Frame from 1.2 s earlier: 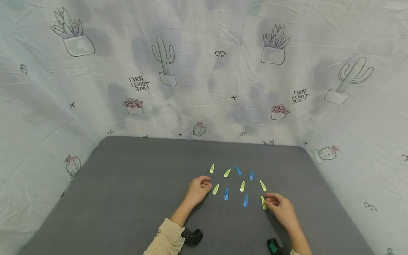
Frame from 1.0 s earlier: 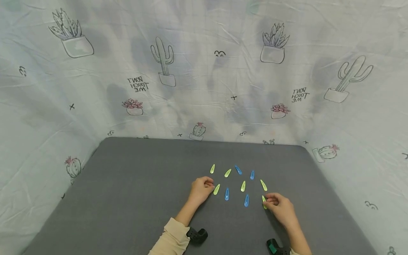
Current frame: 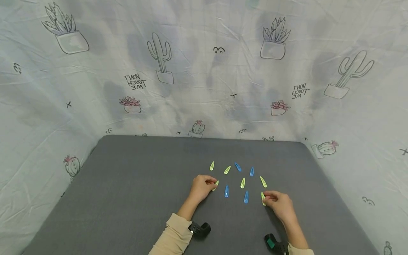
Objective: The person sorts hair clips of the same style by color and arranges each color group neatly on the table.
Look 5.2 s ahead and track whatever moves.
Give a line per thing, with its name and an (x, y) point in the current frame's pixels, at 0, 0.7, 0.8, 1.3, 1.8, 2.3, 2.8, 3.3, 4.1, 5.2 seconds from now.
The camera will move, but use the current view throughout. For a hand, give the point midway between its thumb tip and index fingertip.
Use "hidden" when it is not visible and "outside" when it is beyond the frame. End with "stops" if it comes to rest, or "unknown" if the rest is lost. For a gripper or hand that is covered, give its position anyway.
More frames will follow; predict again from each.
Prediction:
green snap hair clip: (215, 186) (207, 180) (203, 179) (185, 173) (178, 174) stops
green snap hair clip: (263, 199) (263, 199) (263, 199) (263, 199) (263, 199) (263, 199) (264, 199) (240, 184) (190, 173) (181, 174)
left hand: (215, 186) (206, 179) (202, 178) (183, 172) (176, 173) stops
right hand: (263, 199) (263, 199) (263, 199) (263, 199) (263, 199) (263, 200) (263, 199) (239, 184) (188, 172) (180, 172)

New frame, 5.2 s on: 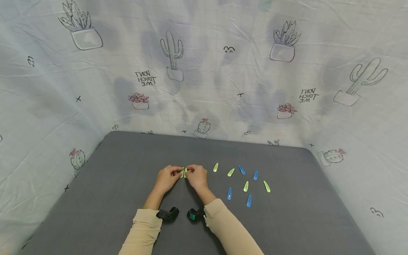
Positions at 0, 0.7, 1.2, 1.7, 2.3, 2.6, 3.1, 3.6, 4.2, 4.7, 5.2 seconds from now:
right hand: (184, 171) (185, 170) (193, 166) (216, 167) (253, 174) (263, 177) (266, 182) (266, 184) (267, 186) (269, 185) (263, 179)

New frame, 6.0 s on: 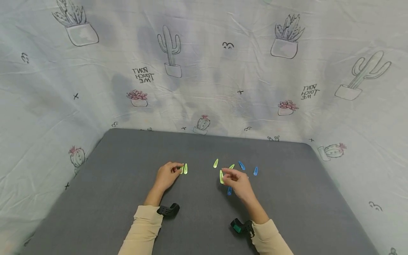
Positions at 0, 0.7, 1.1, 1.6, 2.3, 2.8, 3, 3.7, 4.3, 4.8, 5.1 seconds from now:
green snap hair clip: (221, 177) (194, 171) (190, 169) stops
right hand: (221, 176) (194, 170) (189, 167) (188, 168) (193, 162) (206, 160) (213, 161) (240, 169) (248, 179) (246, 181) (247, 182)

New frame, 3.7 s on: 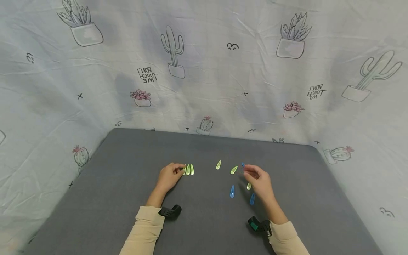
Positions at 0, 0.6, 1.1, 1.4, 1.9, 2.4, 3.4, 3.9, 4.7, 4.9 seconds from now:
green snap hair clip: (249, 186) (249, 186) (249, 185) (250, 184) (250, 184) (248, 182) (211, 173) (197, 171) stops
right hand: (243, 171) (251, 181) (249, 184) (249, 184) (249, 184) (247, 180) (210, 172) (195, 169) stops

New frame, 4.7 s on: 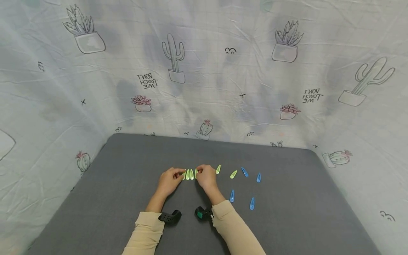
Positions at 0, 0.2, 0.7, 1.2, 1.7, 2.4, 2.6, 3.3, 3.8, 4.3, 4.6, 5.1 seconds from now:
green snap hair clip: (233, 174) (233, 174) (233, 174) (233, 174) (233, 174) (233, 174) (233, 172) (235, 174) (232, 172) (220, 171) (212, 172) (203, 172)
right hand: (196, 173) (195, 173) (199, 170) (212, 168) (228, 169) (234, 173) (233, 172) (234, 173) (230, 171) (219, 170) (211, 171) (201, 171)

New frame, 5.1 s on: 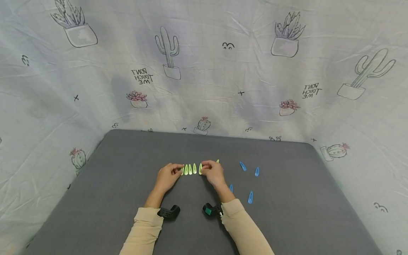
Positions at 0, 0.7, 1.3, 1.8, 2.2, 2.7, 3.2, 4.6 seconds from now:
green snap hair clip: (217, 161) (217, 161) (217, 161) (217, 161) (217, 161) (217, 162) (218, 164) (203, 168)
right hand: (199, 168) (198, 167) (200, 168) (213, 165) (216, 165) (215, 163) (216, 164) (202, 166)

